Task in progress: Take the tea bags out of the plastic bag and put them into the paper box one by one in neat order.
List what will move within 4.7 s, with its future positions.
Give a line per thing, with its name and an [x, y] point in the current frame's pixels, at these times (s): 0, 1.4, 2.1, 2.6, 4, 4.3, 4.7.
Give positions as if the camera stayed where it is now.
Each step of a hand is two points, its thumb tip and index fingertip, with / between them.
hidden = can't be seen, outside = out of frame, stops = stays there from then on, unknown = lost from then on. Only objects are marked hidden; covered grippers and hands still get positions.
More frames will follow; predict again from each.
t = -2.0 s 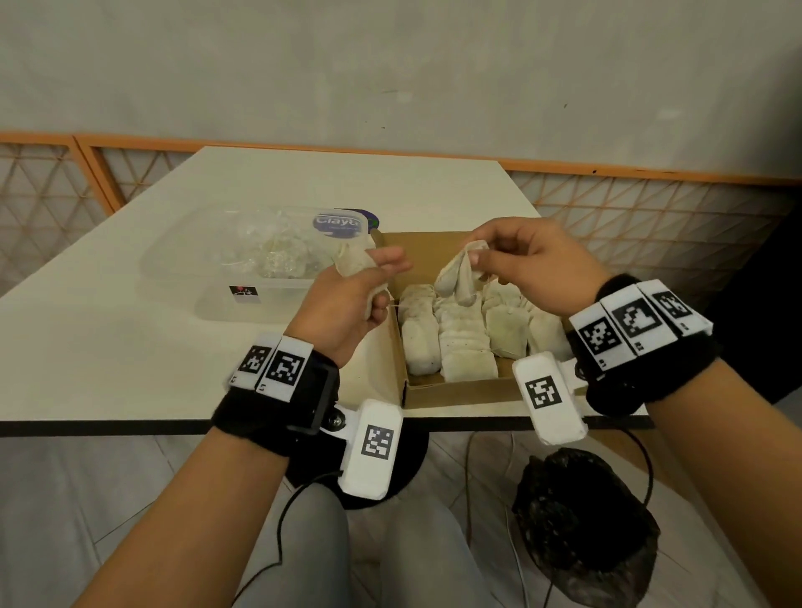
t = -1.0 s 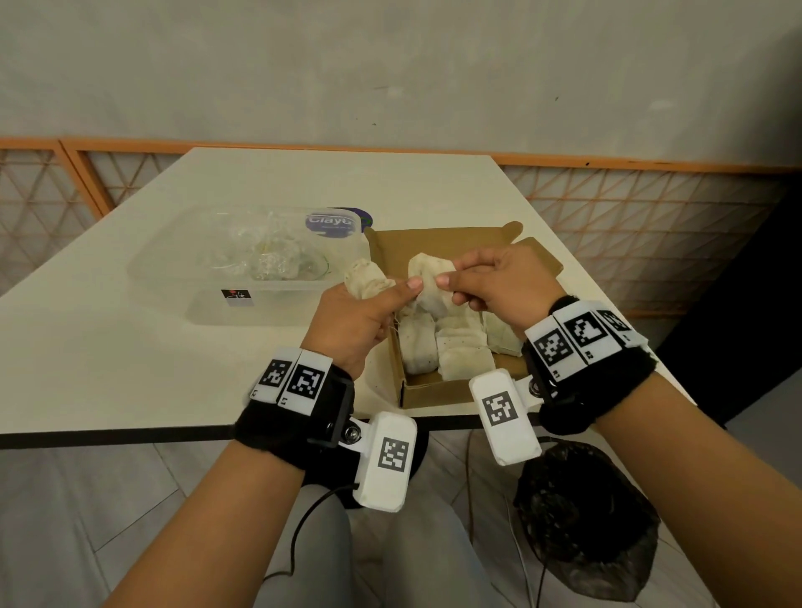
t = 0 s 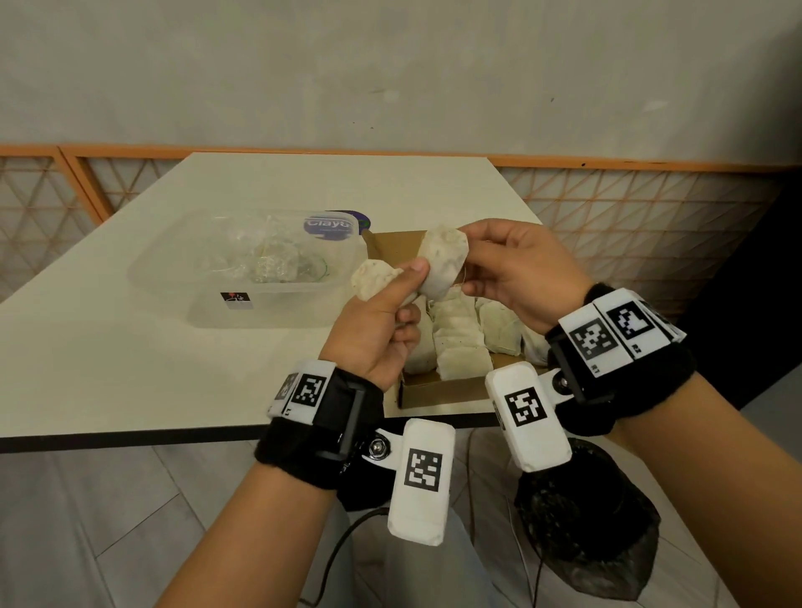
pair of white tea bags: [442, 261] [422, 278] [421, 354] [418, 354] [416, 361] stops
pair of white tea bags: [373, 280] [377, 289] [332, 336] [329, 339] [364, 293] [408, 280] [412, 287]
left hand: [424, 265]/[416, 267] [428, 294]/[429, 289] [353, 310]/[360, 306] [349, 313]/[360, 306] [370, 251]/[411, 244] [389, 264]/[417, 264] [366, 260]/[378, 268]
right hand: [449, 244]/[443, 245] [423, 248]/[420, 225] [423, 348]/[424, 341] [420, 333]/[424, 312] [372, 286]/[378, 277] [405, 294]/[400, 279] [435, 283]/[443, 288]

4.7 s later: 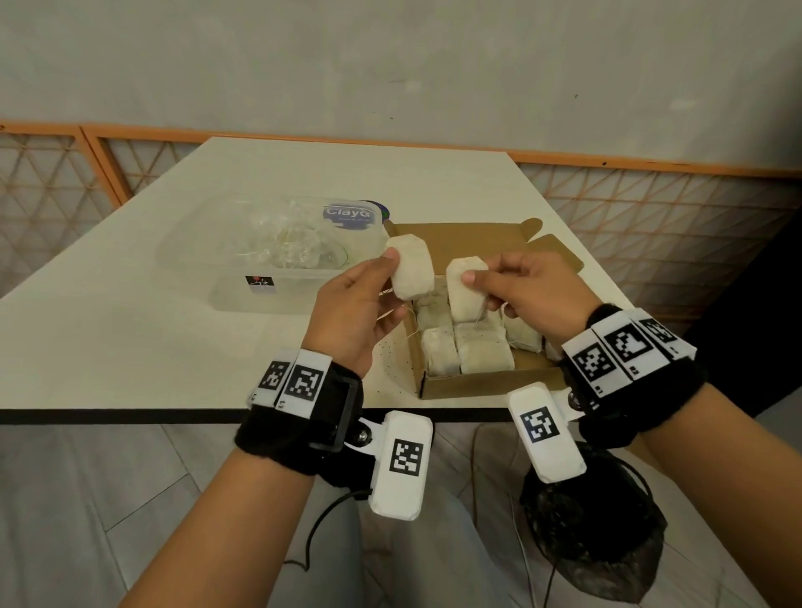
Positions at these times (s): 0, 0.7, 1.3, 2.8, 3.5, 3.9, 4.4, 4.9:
pair of white tea bags: [439, 278] [462, 284] [595, 326] [581, 355] [565, 357] stops
left hand: [394, 249]/[405, 257] [449, 261]/[459, 280] [421, 327]/[417, 286] [436, 287]/[432, 270] [410, 315]/[411, 285] [254, 183]/[247, 166] [295, 231]/[271, 243] [288, 195]/[295, 234]
right hand: [462, 275]/[470, 280] [465, 249]/[461, 265] [584, 314]/[582, 312] [568, 338]/[567, 332] [594, 356]/[579, 350] [518, 312]/[493, 298] [305, 218]/[328, 209] [322, 233]/[333, 209]

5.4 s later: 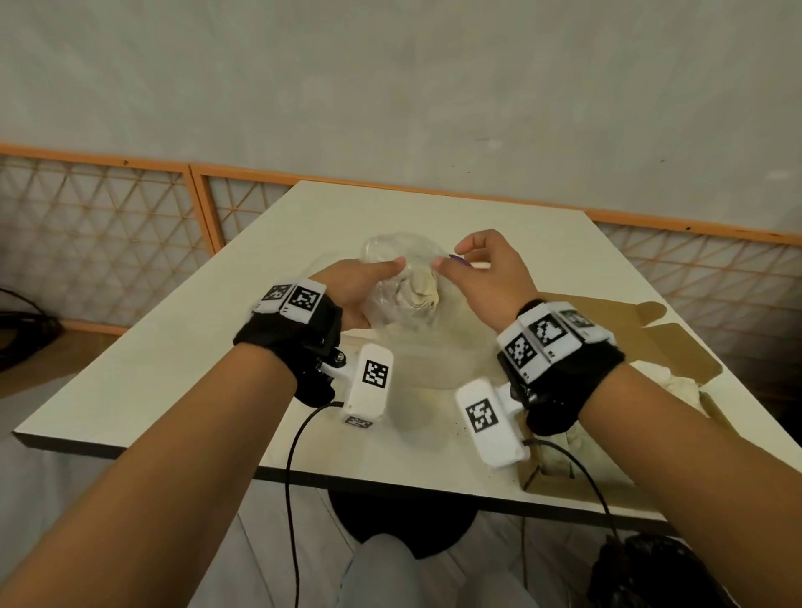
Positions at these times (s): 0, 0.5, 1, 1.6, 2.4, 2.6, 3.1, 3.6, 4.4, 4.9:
clear plastic bag of tea bags: [406, 286] [397, 289] [409, 301] [421, 319] stops
bunch of tea bags: hidden [428, 282] [448, 263] [553, 242] [572, 378] [516, 412] [468, 418] [473, 419] [474, 413] [468, 413]
left hand: [409, 262]/[408, 282] [387, 255]/[399, 277] [414, 264]/[364, 267] [442, 249]/[445, 249] [578, 337]/[582, 347] [533, 374]/[518, 372] [465, 375]/[476, 386] [465, 378]/[479, 389] [453, 377]/[493, 375] [442, 373]/[469, 371]
right hand: [437, 257]/[456, 250] [425, 303]/[420, 265] [450, 263]/[452, 243] [566, 231]/[559, 205] [719, 391]/[708, 334] [789, 466]/[782, 427] [709, 446]/[696, 423] [641, 448]/[704, 387] [467, 449]/[461, 386] [477, 408]/[479, 393]

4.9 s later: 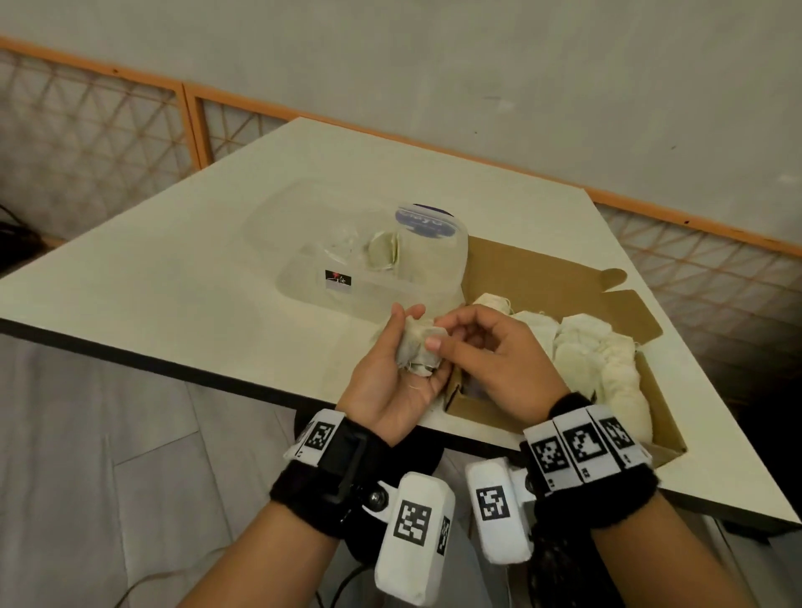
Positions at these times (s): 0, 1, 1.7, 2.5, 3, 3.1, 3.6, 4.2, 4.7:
bunch of tea bags: [420, 347] [526, 280] [523, 299] [531, 328] [517, 300] [512, 295] [517, 301] [531, 310] [530, 310]
pair of white tea bags: hidden [567, 284] [599, 303] [558, 321] [582, 310] [583, 304] [588, 308] [581, 316] [576, 327]
left hand: [401, 307]/[428, 309] [550, 263]/[552, 253] [545, 271]/[563, 280] [560, 245]/[577, 311] [558, 290]/[552, 290] [549, 281]/[543, 284] [552, 289]/[547, 291] [577, 293]/[567, 309] [571, 312]/[566, 313]
right hand: [427, 340]/[433, 328] [570, 298]/[573, 290] [615, 310]/[606, 296] [565, 308]/[556, 290] [598, 300]/[593, 289] [605, 296]/[608, 295] [629, 296]/[623, 293] [586, 298]/[598, 298] [587, 290]/[586, 268]

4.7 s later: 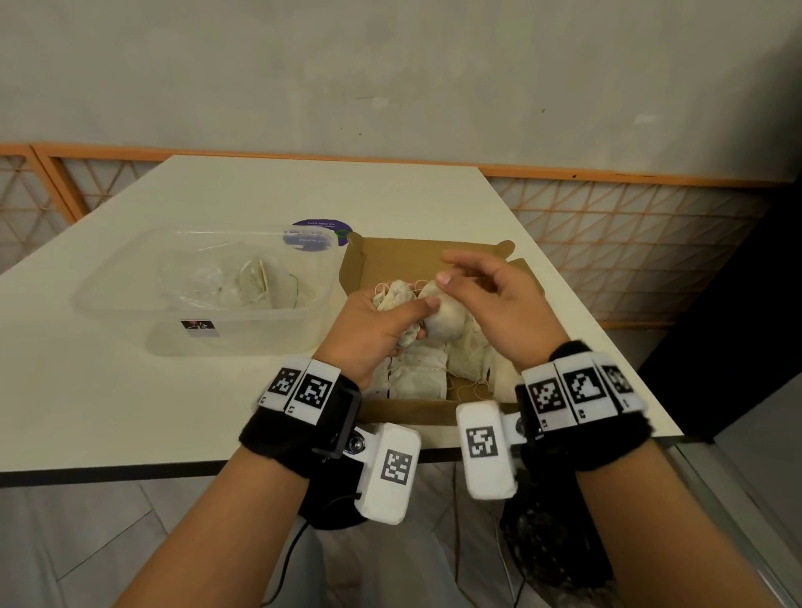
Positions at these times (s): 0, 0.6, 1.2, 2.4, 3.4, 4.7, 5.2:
brown paper box: [441, 336] [441, 336] [441, 336] [441, 336] [422, 328] [416, 326] [416, 326]
bunch of tea bags: [397, 307] [388, 298] [383, 296] [383, 296] [385, 299] [398, 308] [383, 314]
pair of white tea bags: [442, 313] [533, 361] [528, 366] [512, 368] [491, 354] hidden hidden
pair of white tea bags: hidden hidden hidden hidden hidden [417, 277] [439, 281]
left hand: [436, 300]/[431, 302] [420, 281]/[420, 283] [409, 276]/[409, 278] [409, 275]/[408, 278] [409, 277]/[409, 279] [407, 286]/[419, 277] [399, 280]/[405, 272]
right hand: [439, 276]/[437, 254] [533, 341]/[531, 344] [531, 357]/[532, 356] [517, 408]/[503, 364] [513, 370]/[495, 369] [433, 291]/[433, 284] [452, 281]/[455, 275]

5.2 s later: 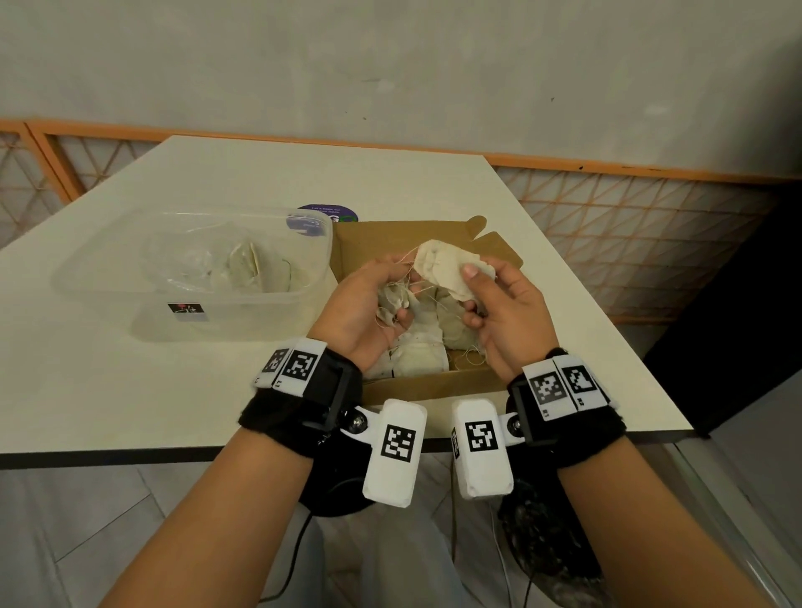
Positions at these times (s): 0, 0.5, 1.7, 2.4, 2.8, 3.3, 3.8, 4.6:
bunch of tea bags: [393, 301] [376, 279] [382, 289] [403, 300] [395, 295] [405, 298] [401, 294] [403, 302]
pair of white tea bags: [451, 268] [430, 263] [460, 276] [446, 285] stops
left hand: [410, 266]/[417, 258] [395, 251]/[382, 256] [389, 259]/[384, 243] [438, 277]/[428, 273] [429, 260]/[421, 276] [449, 276]/[431, 275] [446, 278]/[437, 273] [435, 261]/[443, 276]
right hand: [464, 268]/[468, 262] [465, 278]/[463, 256] [469, 273]/[472, 255] [456, 276]/[461, 273] [478, 276]/[472, 271] [454, 275]/[461, 288] [455, 272]/[463, 256] [446, 273]/[455, 267]

